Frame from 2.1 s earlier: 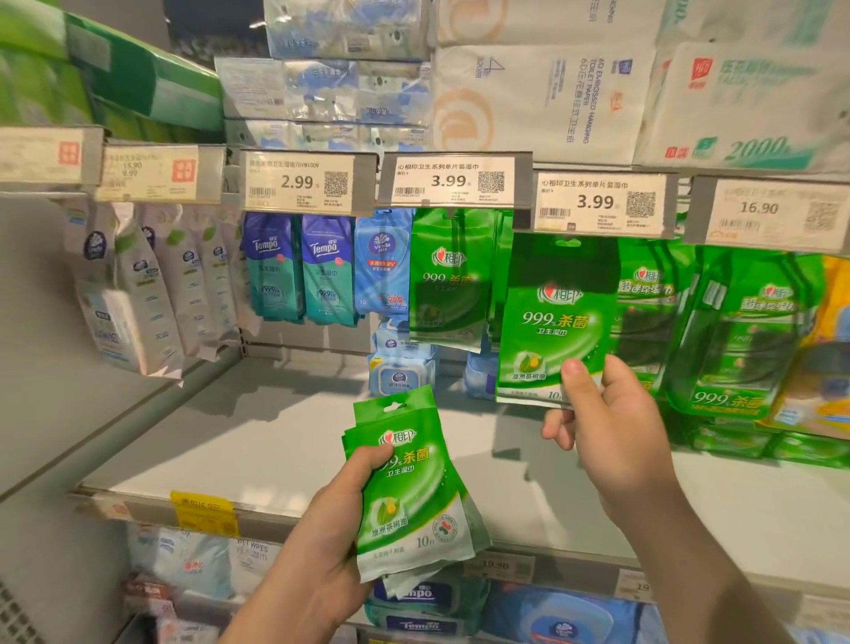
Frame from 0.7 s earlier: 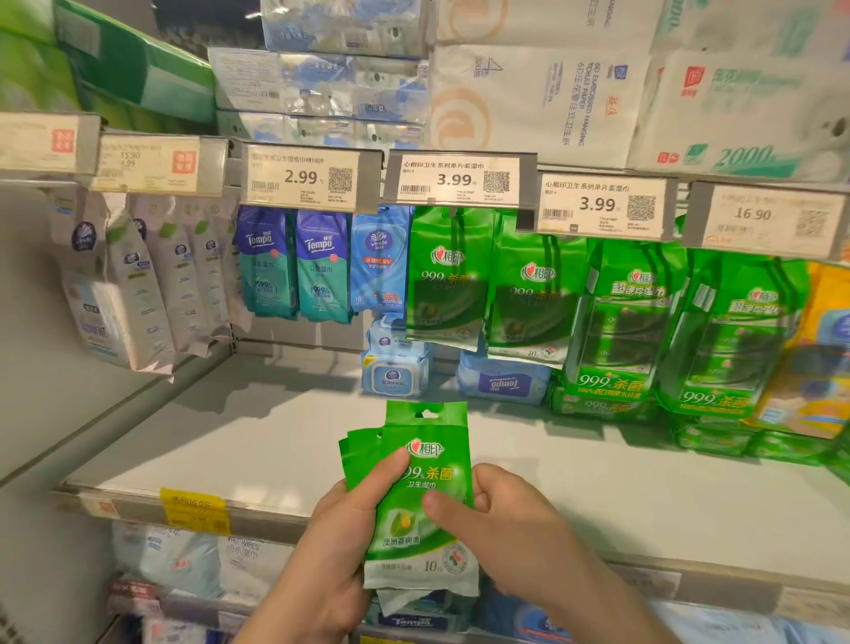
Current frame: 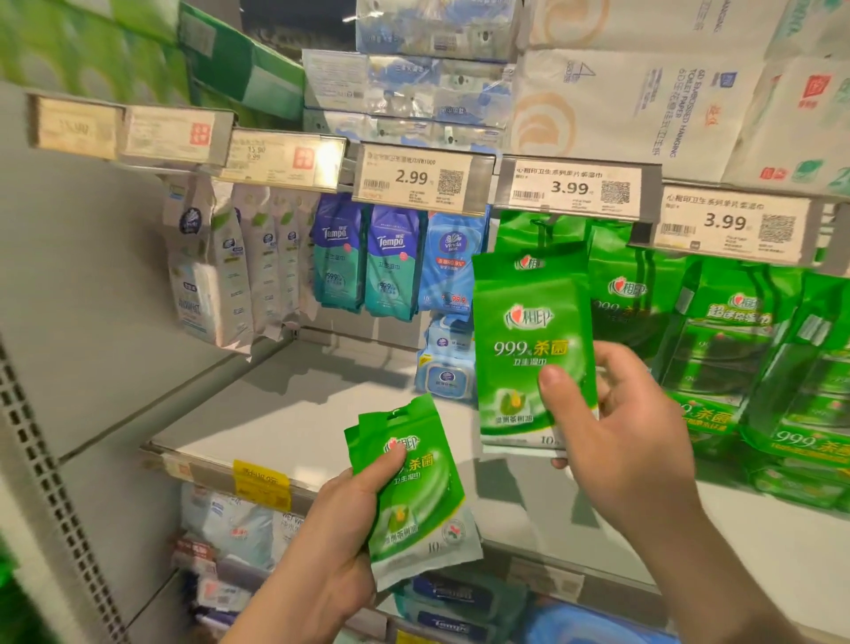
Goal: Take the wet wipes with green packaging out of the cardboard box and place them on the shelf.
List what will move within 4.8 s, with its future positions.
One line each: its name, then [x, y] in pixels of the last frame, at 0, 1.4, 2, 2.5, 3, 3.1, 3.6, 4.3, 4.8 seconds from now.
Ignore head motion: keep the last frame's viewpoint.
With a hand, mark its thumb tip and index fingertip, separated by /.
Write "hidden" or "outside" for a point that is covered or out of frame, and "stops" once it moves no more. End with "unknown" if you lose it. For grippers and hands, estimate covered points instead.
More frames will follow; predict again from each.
green wet wipes pack: [534, 352] [532, 293] stops
green wet wipes pack: [414, 491] [392, 505] [442, 503] [528, 511] [659, 410] [671, 392] [689, 353] [640, 331] [626, 312]
green wet wipes pack: hidden hidden hidden [453, 459] [488, 495] [489, 492] [479, 496] [469, 500] [458, 499]
left hand: [417, 456]/[433, 468] [392, 483]/[405, 480] [439, 482]/[442, 475] [514, 489]/[511, 474] [492, 487]/[491, 468] [491, 486]/[493, 467] [481, 489]/[480, 472] [471, 496]/[471, 473] [453, 488]/[456, 465]
right hand: [549, 366]/[552, 367] [552, 331]/[546, 367] [493, 428]/[503, 486] [531, 490]/[553, 520] [684, 414]/[677, 426] [711, 399]/[694, 406] [713, 345]/[714, 363] [657, 364]/[640, 376] [647, 348]/[635, 363]

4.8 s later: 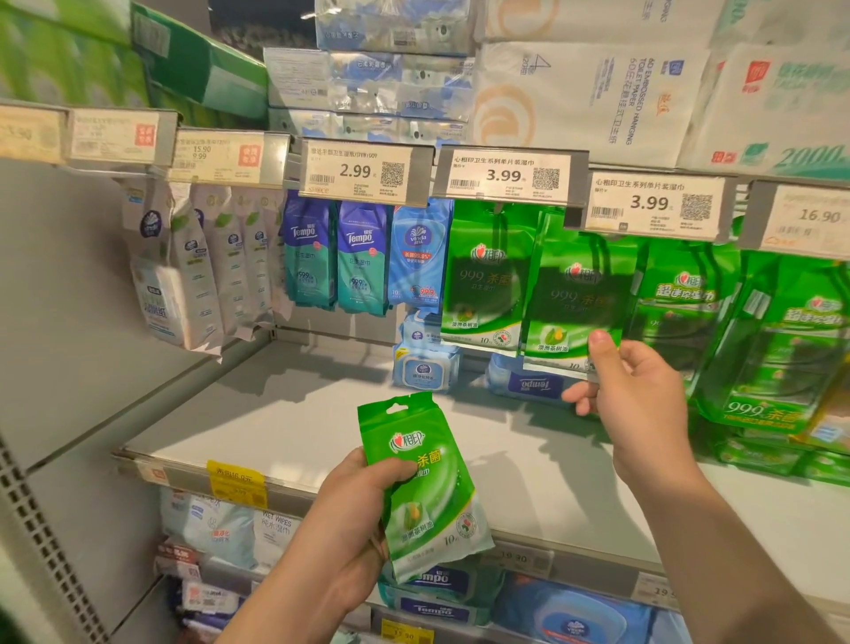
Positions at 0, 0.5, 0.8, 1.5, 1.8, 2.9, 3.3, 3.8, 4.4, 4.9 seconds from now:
green wet wipes pack: [422, 483] [469, 465] [518, 445] [611, 333] [616, 327] [582, 304] [582, 304] hidden hidden hidden
left hand: [418, 473]/[422, 451] [463, 443]/[467, 421] [518, 427]/[520, 399] [592, 366]/[600, 342] [592, 355]/[593, 342] [548, 422]/[527, 410] [391, 589]/[359, 533] unknown
right hand: [599, 329]/[592, 344] [568, 440]/[552, 453] [559, 471]/[541, 482] [651, 358]/[624, 384] [663, 343]/[630, 366] [608, 417]/[595, 422] [463, 529]/[444, 542] outside unknown

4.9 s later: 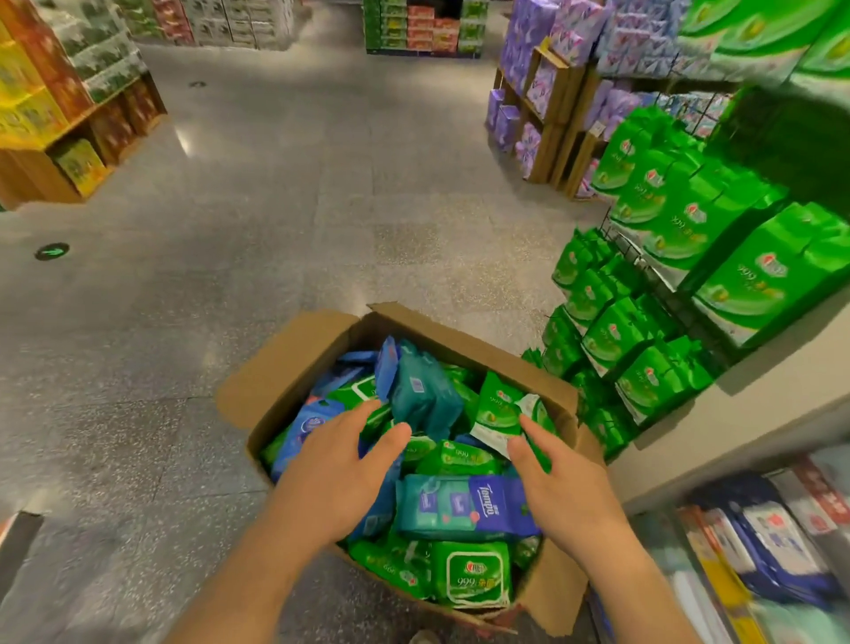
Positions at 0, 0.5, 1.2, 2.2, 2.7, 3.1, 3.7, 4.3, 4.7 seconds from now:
green wet wipes pack: [502, 414] [502, 414] [492, 398] [402, 440] [426, 451] [427, 474] [344, 411] [311, 424] [353, 407]
green wet wipes pack: [538, 418] [538, 418] [538, 418] [510, 417] [486, 385] [427, 411] [385, 434] [357, 438] [389, 432]
green wet wipes pack: hidden hidden hidden hidden hidden [502, 380] [503, 399] [495, 388] [422, 398]
left hand: [404, 426]/[377, 393] [416, 394]/[404, 394] [437, 412]/[440, 419] [396, 396]/[432, 409] [412, 390]/[446, 415] [402, 372]/[455, 396] [384, 410]/[410, 415] [359, 418]/[379, 420] [395, 407]/[420, 415]
right hand: [512, 433]/[517, 409] [489, 412]/[506, 413] [484, 407]/[501, 423] [515, 420]/[543, 410] [495, 399]/[497, 368] [469, 436]/[432, 406] [494, 412]/[519, 418] [480, 394]/[513, 405] [407, 439]/[433, 386]

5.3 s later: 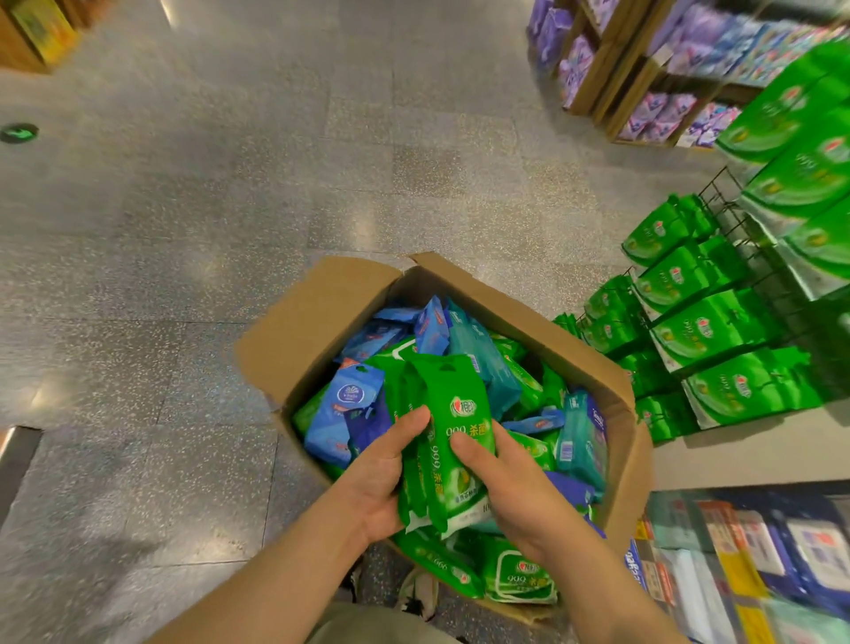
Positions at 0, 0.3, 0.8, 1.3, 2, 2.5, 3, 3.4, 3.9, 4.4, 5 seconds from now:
green wet wipes pack: [454, 441] [421, 435] [370, 401] [369, 399] [398, 435] hidden hidden hidden hidden hidden hidden
green wet wipes pack: [442, 562] [442, 562] [420, 545] [419, 524] [448, 442] [404, 442] [444, 478] [511, 539] outside outside hidden
left hand: [454, 431]/[481, 428] [446, 415]/[441, 406] [381, 393]/[388, 382] [379, 390]/[388, 383] [419, 393]/[424, 403] [420, 432]/[418, 408] [456, 469]/[455, 443] [538, 540]/[517, 488] outside outside unknown
right hand: [441, 436]/[442, 421] [422, 439]/[428, 402] [414, 531]/[427, 522] [424, 538]/[434, 521] [449, 410]/[456, 400] [419, 409]/[411, 396] [456, 458]/[458, 444] [500, 545]/[508, 509] outside unknown

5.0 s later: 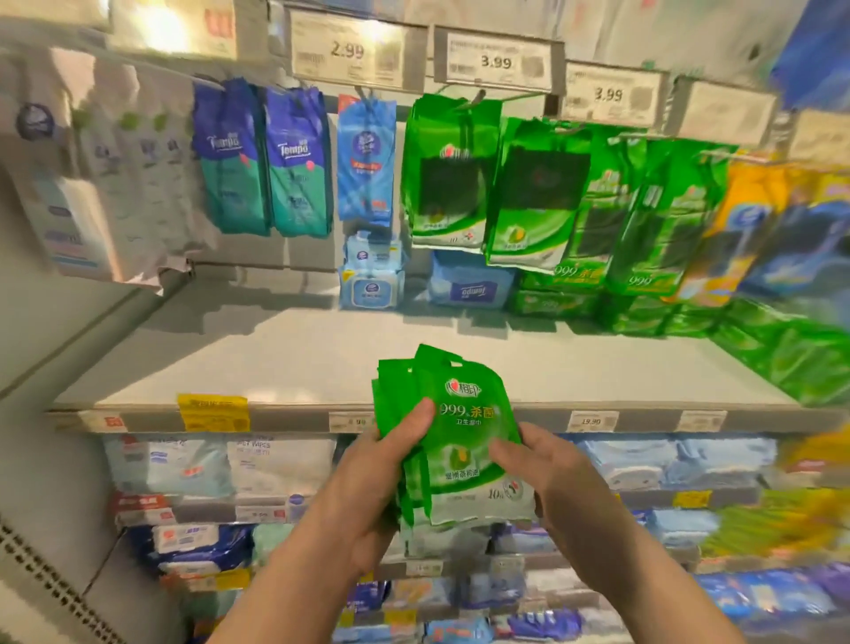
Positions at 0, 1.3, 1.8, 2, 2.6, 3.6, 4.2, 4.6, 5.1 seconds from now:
green wet wipes pack: [396, 412] [420, 352] [407, 357] [399, 357] [397, 355] [444, 332] [481, 197] [484, 190] [465, 194]
green wet wipes pack: [467, 438] [499, 182] [476, 190] [463, 184] [456, 181] [457, 179] [457, 179] [457, 179] hidden
left hand: [437, 407]/[453, 412] [429, 330]/[428, 335] [419, 334]/[418, 339] [408, 335]/[409, 340] [397, 326]/[408, 334] [410, 343]/[412, 338] [400, 340]/[398, 334] [395, 339]/[395, 336] [379, 349]/[392, 339]
right hand: [483, 433]/[464, 432] [532, 176]/[520, 175] [489, 218]/[495, 219] [473, 226]/[481, 260] [477, 242]/[460, 271] [457, 314]/[455, 324] [506, 189]/[504, 201] [506, 179]/[505, 195] [481, 231]/[510, 267]

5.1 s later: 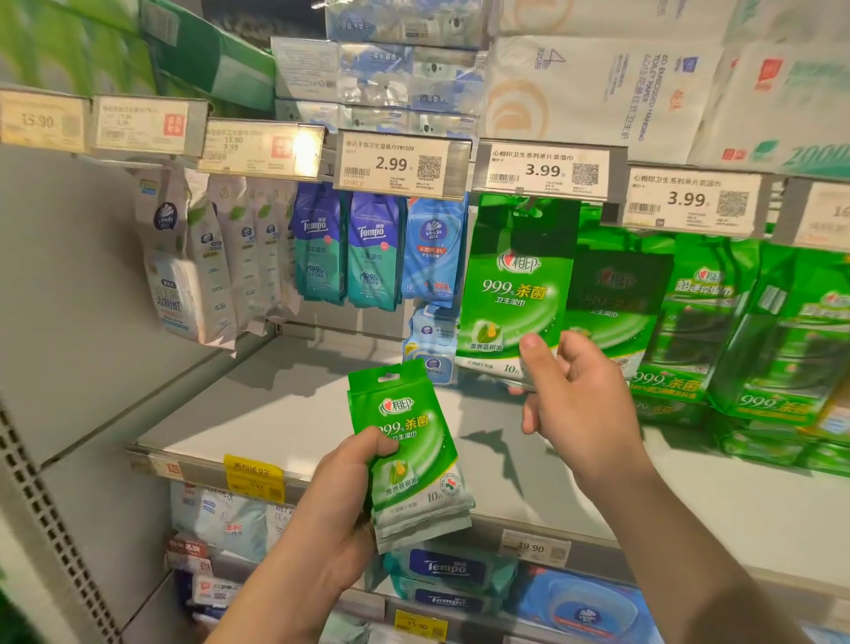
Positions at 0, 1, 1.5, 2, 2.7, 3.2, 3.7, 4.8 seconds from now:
green wet wipes pack: hidden [415, 441] [493, 498] [518, 492] [504, 491] [507, 498] [501, 485] [561, 424]
green wet wipes pack: [406, 449] [479, 466] [588, 493] [675, 366] [672, 337] [658, 326] [629, 309] [634, 301]
left hand: [404, 451]/[422, 439] [473, 483]/[467, 457] [515, 482]/[512, 470] [523, 482]/[520, 462] [513, 480]/[506, 457] [514, 489]/[507, 464] [506, 475]/[500, 448] [564, 418]/[562, 381]
right hand: [529, 334]/[563, 378] [483, 448]/[488, 492] [586, 491]/[569, 501] [667, 361]/[650, 364] [667, 325]/[644, 320] [655, 317]/[633, 326] [637, 293]/[615, 312] [624, 418]/[587, 450]

